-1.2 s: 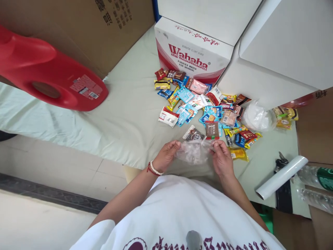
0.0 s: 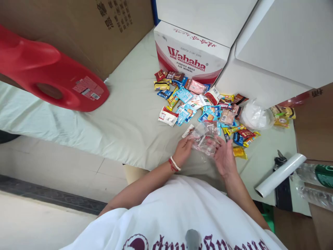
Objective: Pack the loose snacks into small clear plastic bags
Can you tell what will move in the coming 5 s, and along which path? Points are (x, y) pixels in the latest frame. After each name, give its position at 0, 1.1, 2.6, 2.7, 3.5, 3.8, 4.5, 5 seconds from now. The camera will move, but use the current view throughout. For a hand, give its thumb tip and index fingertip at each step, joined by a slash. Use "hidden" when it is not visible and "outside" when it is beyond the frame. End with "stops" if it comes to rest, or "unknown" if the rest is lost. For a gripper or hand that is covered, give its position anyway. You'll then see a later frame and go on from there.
clear plastic bag: (204, 141) (191, 154) (188, 160) (189, 162) (187, 149) (189, 148) (183, 150) (200, 157)
yellow snack packet: (239, 152) (239, 152) (239, 152) (239, 152) (239, 152) (239, 152) (188, 152) (197, 154)
left hand: (195, 137)/(199, 142) (171, 142)/(168, 135) (163, 157)/(168, 152) (165, 165)/(175, 166) (165, 143)/(161, 149) (169, 141)/(161, 129) (165, 140)/(165, 141) (195, 152)/(193, 156)
right hand: (224, 139)/(215, 138) (215, 143)/(218, 142) (203, 182)/(197, 176) (207, 178)/(202, 178) (210, 146)/(211, 150) (198, 134)/(199, 128) (192, 162)/(182, 157) (206, 154)/(207, 147)

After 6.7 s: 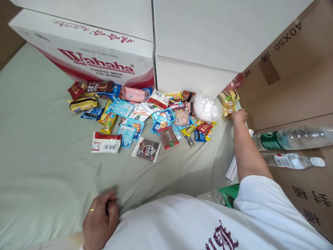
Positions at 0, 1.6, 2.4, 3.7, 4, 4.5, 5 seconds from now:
clear plastic bag: (230, 110) hidden (221, 114) stops
yellow snack packet: (229, 110) hidden (221, 114) stops
clear plastic bag: hidden (212, 109) (155, 178) (154, 175) (150, 170) (129, 170) (129, 169)
left hand: (114, 203)/(116, 195) (111, 202)/(115, 196) (149, 179)/(149, 176) (150, 186)/(152, 186) (141, 179)/(143, 174) (114, 177)/(133, 169) (119, 184)/(138, 161)
right hand: (233, 105)/(235, 103) (217, 109)/(219, 106) (162, 177)/(165, 171) (157, 175)/(161, 173) (153, 179)/(157, 176) (175, 169)/(178, 168) (137, 176)/(139, 174)

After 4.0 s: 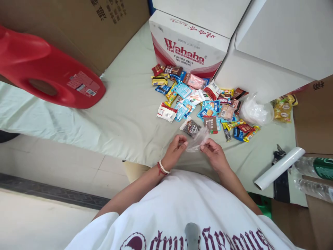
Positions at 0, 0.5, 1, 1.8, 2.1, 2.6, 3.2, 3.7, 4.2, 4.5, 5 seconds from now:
clear plastic bag: (198, 140) (184, 134) (189, 131) (200, 136) (201, 142) (207, 145) (206, 148) (196, 149) (193, 145) stops
left hand: (191, 143)/(189, 142) (177, 132)/(185, 135) (184, 137)/(193, 130) (186, 137)/(185, 137) (180, 125)/(183, 129) (193, 143)/(189, 144) (196, 146)/(192, 148) (198, 149)/(195, 149) (193, 144)/(191, 146) (195, 149)/(190, 147) (194, 148)/(192, 150)
right hand: (200, 146)/(201, 147) (214, 150)/(213, 151) (194, 138)/(193, 138) (214, 133)/(214, 133) (214, 134)/(214, 134) (224, 132)/(224, 134) (220, 137)/(222, 135) (197, 145)/(197, 146) (194, 149)/(194, 152) stops

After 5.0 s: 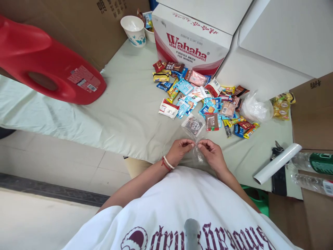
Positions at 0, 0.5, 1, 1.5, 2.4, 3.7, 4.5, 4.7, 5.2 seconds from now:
clear plastic bag: (196, 142) (198, 145) (197, 150) (196, 145) (205, 152) (197, 148) stops
white snack packet: (199, 94) (199, 94) (199, 94) (199, 94) (199, 94) hidden (207, 95) (201, 92) (201, 98)
left hand: (196, 144)/(195, 145) (196, 148)/(194, 146) (193, 144)/(190, 143) (174, 138)/(172, 135) (181, 148)/(181, 148) (175, 152)/(178, 138) (176, 151)/(178, 137) (175, 151)/(178, 138) (175, 156)/(174, 139)
right hand: (198, 145)/(198, 147) (195, 148)/(196, 147) (201, 147)/(202, 148) (219, 151)/(221, 152) (233, 157)/(231, 154) (199, 97)/(191, 91) (214, 103)/(214, 95) (206, 99)/(204, 90) (207, 103)/(208, 94)

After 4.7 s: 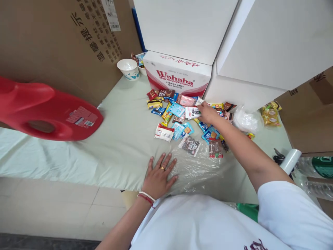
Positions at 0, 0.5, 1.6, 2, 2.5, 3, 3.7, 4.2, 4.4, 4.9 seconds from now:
clear plastic bag: (198, 167) (198, 167) (198, 167) (198, 167) (191, 170) (185, 159) (194, 157) (193, 165) (195, 165) (191, 165)
white snack packet: (193, 112) (194, 117) (188, 166) (189, 168) (193, 168) stops
left hand: (175, 176)/(177, 161) (176, 182)/(173, 162) (176, 186)/(169, 163) (167, 179)/(166, 163) (163, 192)/(168, 192) (157, 155)/(157, 149) (185, 170)/(192, 162) (173, 163)/(168, 149) (174, 166)/(178, 165) (172, 167)/(169, 161)
right hand: (199, 117)/(196, 109) (200, 121)/(200, 112) (193, 174)/(193, 163) (197, 178)/(191, 163) (217, 191)/(213, 191) (209, 147)/(207, 144) (195, 147)/(194, 149) (199, 175)/(187, 175) stops

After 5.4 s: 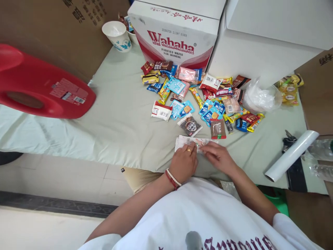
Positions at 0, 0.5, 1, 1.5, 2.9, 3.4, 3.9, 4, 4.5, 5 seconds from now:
clear plastic bag: (195, 144) (188, 144) (185, 143) (191, 141) hidden hidden (292, 91) stops
white snack packet: (194, 144) (188, 144) (185, 143) (191, 141) hidden hidden (292, 91) stops
white paper bowl with teal pattern: (117, 36) (117, 36) (117, 36) (117, 36) (117, 36) (114, 31) (153, 103) (171, 126) (175, 135) (183, 132)
small wad of clear plastic bags: (115, 31) (115, 31) (115, 31) (115, 31) (115, 31) (131, 62) (151, 101) (167, 122) (176, 137) (265, 90)
left hand: (196, 156)/(198, 147) (193, 156)/(198, 147) (188, 142)/(182, 135) (203, 159)/(204, 155) (145, 129)/(147, 128) (120, 28)/(121, 34) (136, 110)/(145, 106) (154, 139)/(166, 134) (164, 145)/(171, 142) (173, 142)/(181, 140)
right hand: (205, 151)/(199, 148) (201, 144)/(199, 146) (193, 144)/(189, 143) (202, 145)/(198, 139) unknown

